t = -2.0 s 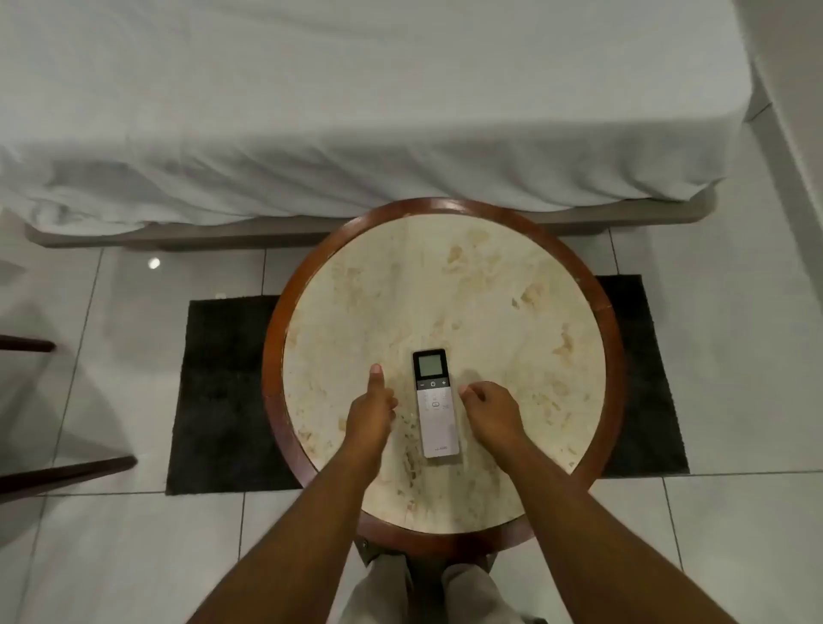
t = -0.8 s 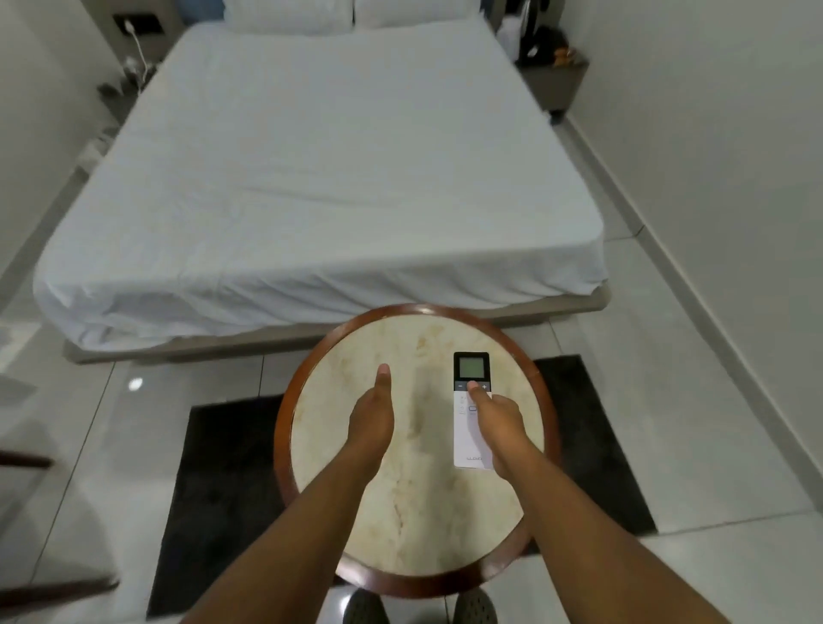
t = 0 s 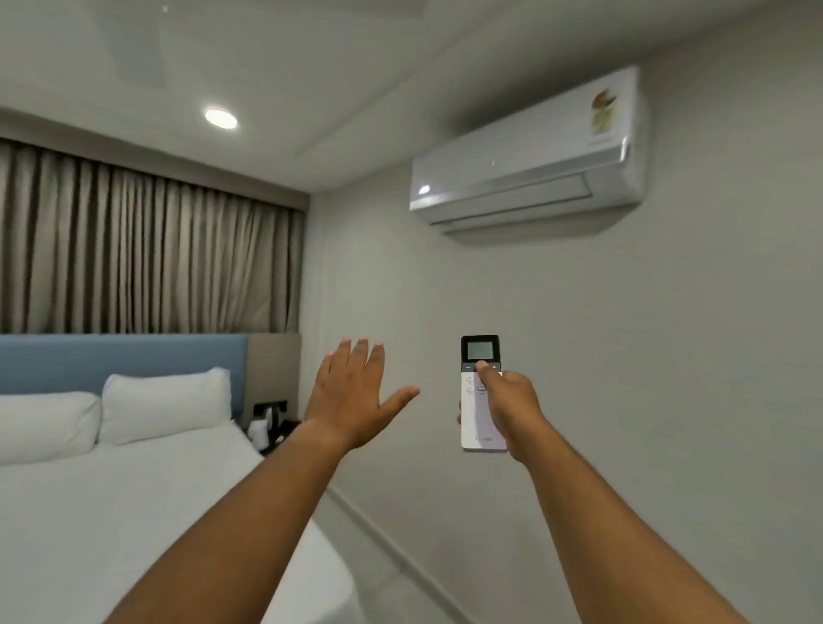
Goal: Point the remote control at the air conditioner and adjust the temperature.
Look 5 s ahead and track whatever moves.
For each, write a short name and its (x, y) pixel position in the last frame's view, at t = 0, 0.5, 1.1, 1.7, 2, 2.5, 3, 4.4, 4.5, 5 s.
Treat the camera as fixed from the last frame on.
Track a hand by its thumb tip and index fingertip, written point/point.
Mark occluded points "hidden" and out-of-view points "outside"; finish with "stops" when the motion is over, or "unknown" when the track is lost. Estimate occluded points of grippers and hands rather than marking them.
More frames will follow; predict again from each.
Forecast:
white and black remote control: (482, 392) (559, 279) (549, 264) (532, 277) (535, 280) (543, 280) (540, 275) stops
left hand: (414, 385)/(377, 337) (472, 261)/(429, 212) (469, 245)/(426, 194) (457, 266)/(420, 212) (457, 271)/(417, 216) (462, 271)/(418, 212) (453, 265)/(403, 200) (445, 266)/(394, 198) stops
right hand: (479, 366)/(474, 387) (558, 248)/(550, 277) (545, 230)/(543, 259) (527, 251)/(521, 267) (533, 268)/(528, 272) (541, 269)/(535, 272) (538, 263)/(530, 264) (540, 263)/(530, 260) stops

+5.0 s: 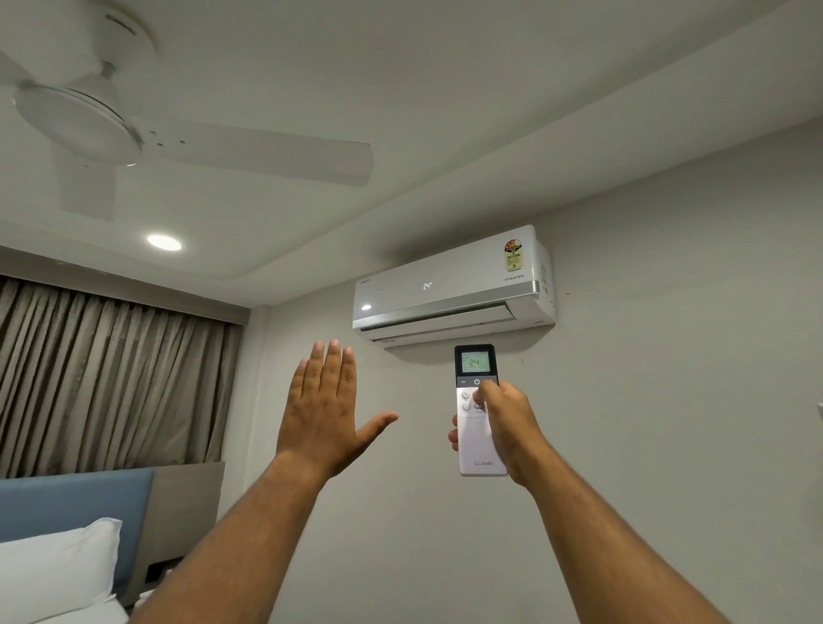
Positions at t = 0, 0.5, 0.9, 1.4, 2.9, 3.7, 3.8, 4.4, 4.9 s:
left hand: (391, 411)/(340, 345) (394, 415)/(347, 350) (398, 414)/(351, 351) (398, 415)/(351, 352) (393, 419)/(347, 356) (397, 418)/(350, 355) (395, 417)/(349, 355) (393, 418)/(345, 358) (395, 424)/(346, 366)

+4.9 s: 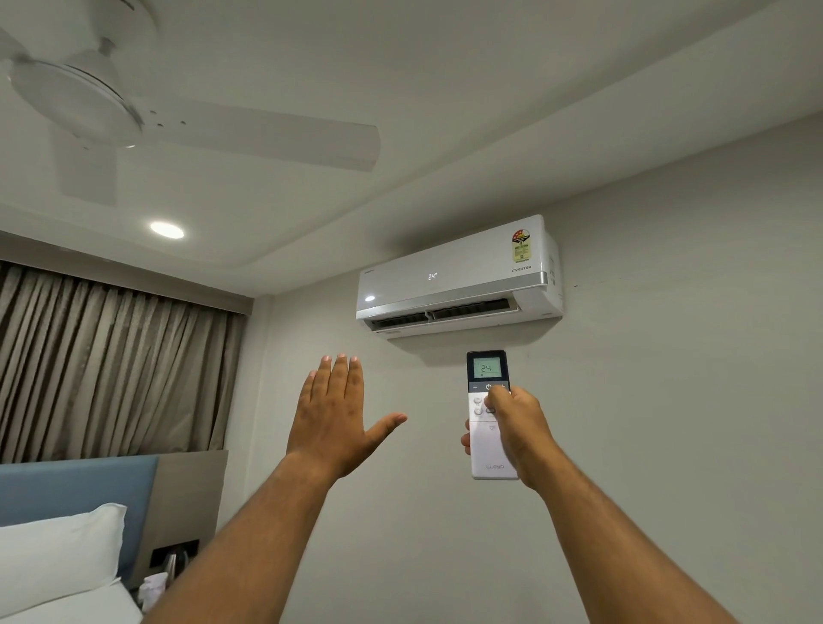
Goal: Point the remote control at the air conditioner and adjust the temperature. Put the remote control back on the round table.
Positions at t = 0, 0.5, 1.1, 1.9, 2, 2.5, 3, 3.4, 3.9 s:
white and black remote control: (491, 414) (488, 414) (481, 419) (182, 555) (122, 611) outside hidden hidden hidden
left hand: (401, 414)/(351, 354) (404, 417)/(356, 357) (400, 417)/(352, 361) (135, 569)/(151, 574) outside outside unknown
right hand: (489, 403)/(481, 403) (489, 404)/(481, 405) (486, 408)/(469, 412) (200, 534)/(174, 548) (139, 587)/(102, 607) outside unknown

